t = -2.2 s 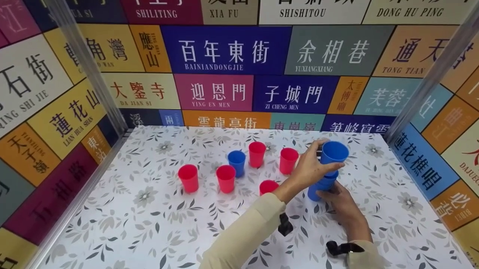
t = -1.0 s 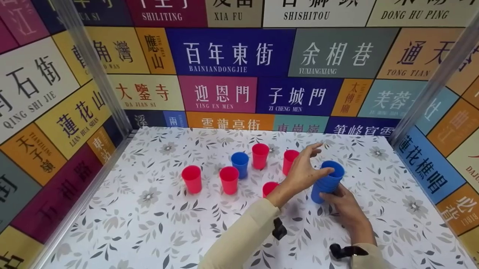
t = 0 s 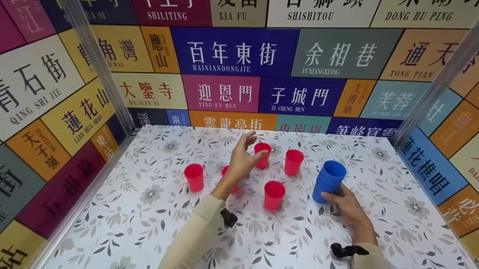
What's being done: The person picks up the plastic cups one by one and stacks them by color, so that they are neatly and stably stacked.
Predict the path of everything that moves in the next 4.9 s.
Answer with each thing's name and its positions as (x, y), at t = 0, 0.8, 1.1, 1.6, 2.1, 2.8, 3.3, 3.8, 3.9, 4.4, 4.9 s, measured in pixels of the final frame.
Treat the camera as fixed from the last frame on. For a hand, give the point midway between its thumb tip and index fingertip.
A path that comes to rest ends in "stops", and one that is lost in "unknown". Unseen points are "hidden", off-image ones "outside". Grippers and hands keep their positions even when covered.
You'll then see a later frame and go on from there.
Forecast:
blue plastic cup: (242, 163) (242, 163) (242, 163) (242, 163) (242, 163) (242, 163) (241, 163) (242, 163) (242, 163) (242, 153) (247, 146)
left hand: (267, 138) (245, 147) (243, 150) (244, 150) (239, 146) (246, 151) (249, 154) (249, 154) (248, 154) (248, 143) (253, 134)

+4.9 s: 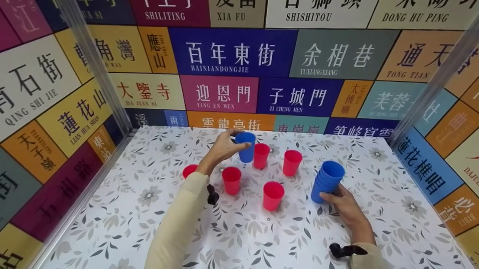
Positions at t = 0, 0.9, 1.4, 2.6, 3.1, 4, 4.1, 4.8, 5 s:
blue plastic cup: (245, 146) (278, 145) (305, 148) (336, 156) (334, 169) stops
left hand: (252, 135) (285, 133) (313, 136) (346, 146) (343, 154) (327, 149) (322, 147) (262, 135) (236, 133)

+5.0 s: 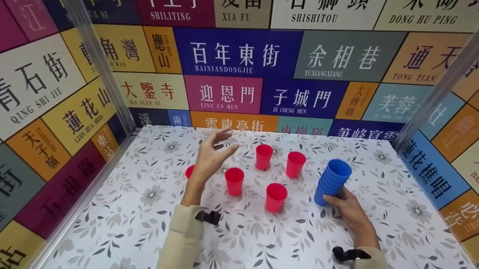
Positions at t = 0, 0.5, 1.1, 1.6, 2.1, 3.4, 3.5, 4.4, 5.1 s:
left hand: (239, 134) (204, 142) (195, 158) (198, 164) (200, 167) (202, 168) stops
right hand: (331, 185) (330, 185) (329, 185) (331, 185) (331, 185) (332, 186) (333, 186) (341, 195) (311, 182)

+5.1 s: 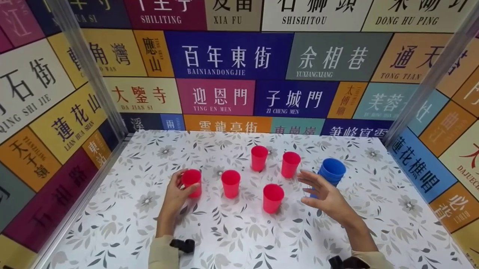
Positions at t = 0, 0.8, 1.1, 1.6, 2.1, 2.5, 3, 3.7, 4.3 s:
red plastic cup: (272, 198) (272, 198) (272, 198) (272, 198) (272, 197) (268, 192) (253, 177) (223, 163) (204, 156)
right hand: (307, 181) (285, 179) (282, 181) (277, 187) (275, 187) (271, 183) (256, 168) (225, 153) (207, 145)

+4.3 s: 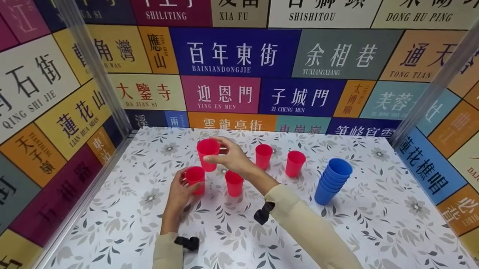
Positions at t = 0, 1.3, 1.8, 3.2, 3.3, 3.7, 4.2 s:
red plastic cup: (209, 155) (195, 172) stops
right hand: (211, 144) (199, 159) (212, 155) (291, 132) (295, 134) (304, 141) (304, 150)

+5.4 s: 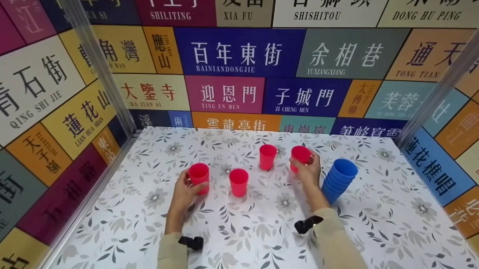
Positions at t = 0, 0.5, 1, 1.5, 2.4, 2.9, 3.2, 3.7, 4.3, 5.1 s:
red plastic cup: (299, 159) (297, 147) (287, 138) (267, 136) (218, 149) (202, 155) (199, 158) (198, 161) (198, 163) (199, 170)
right hand: (306, 151) (303, 138) (291, 130) (271, 128) (222, 139) (206, 146) (202, 148) (202, 151) (201, 153) (212, 154)

